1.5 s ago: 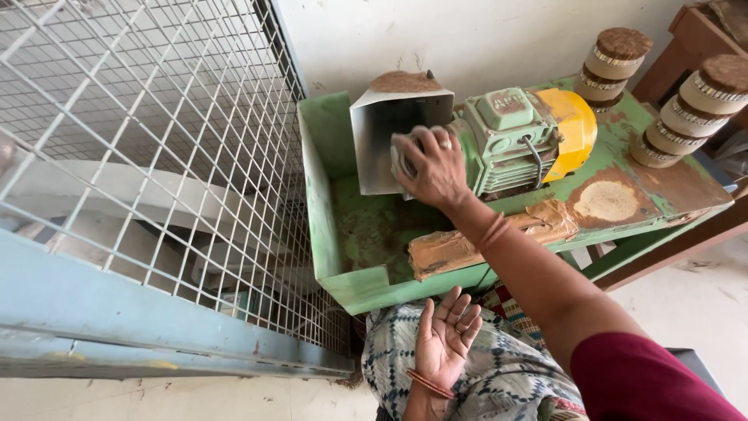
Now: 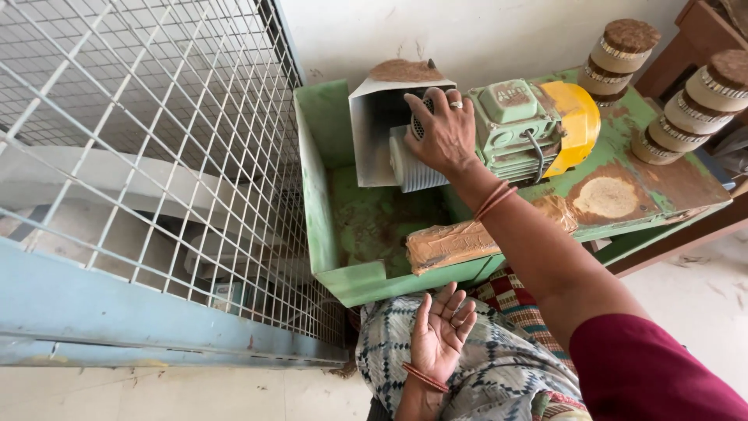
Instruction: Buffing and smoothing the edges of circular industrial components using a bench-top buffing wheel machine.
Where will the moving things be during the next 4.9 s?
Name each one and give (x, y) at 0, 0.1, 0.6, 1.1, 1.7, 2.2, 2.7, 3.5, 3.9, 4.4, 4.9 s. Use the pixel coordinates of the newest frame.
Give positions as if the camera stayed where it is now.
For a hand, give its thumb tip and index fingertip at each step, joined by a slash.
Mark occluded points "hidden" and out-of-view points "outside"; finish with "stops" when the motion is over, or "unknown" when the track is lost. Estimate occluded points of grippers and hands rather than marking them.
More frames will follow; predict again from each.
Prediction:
round brush disc with black perforated face: (428, 118) (435, 142) (421, 120) (409, 149) (416, 168) (416, 177) (402, 145) (417, 176) (425, 118) (409, 153) (413, 191)
right hand: (410, 130)/(409, 96) (420, 150)/(418, 115) (404, 130)/(404, 95) (395, 163)/(387, 127) (402, 182)/(395, 147) (403, 185)/(397, 149) (383, 154)/(380, 120) (403, 185)/(395, 151) (408, 126)/(406, 95) (395, 167)/(387, 132) (403, 197)/(391, 166)

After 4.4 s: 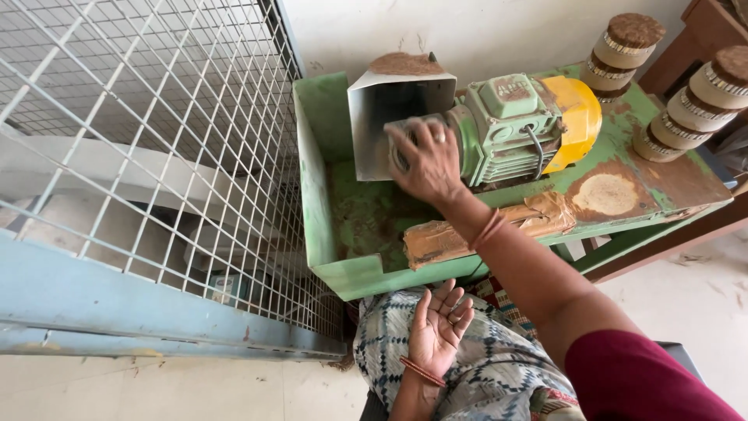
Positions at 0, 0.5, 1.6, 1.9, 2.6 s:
round brush disc with black perforated face: (409, 149) (413, 187) (396, 146) (425, 125) (408, 138)
right hand: (395, 162)/(387, 127) (402, 192)/(391, 161) (378, 154)/(376, 123) (403, 137)/(400, 103) (391, 151)/(385, 117)

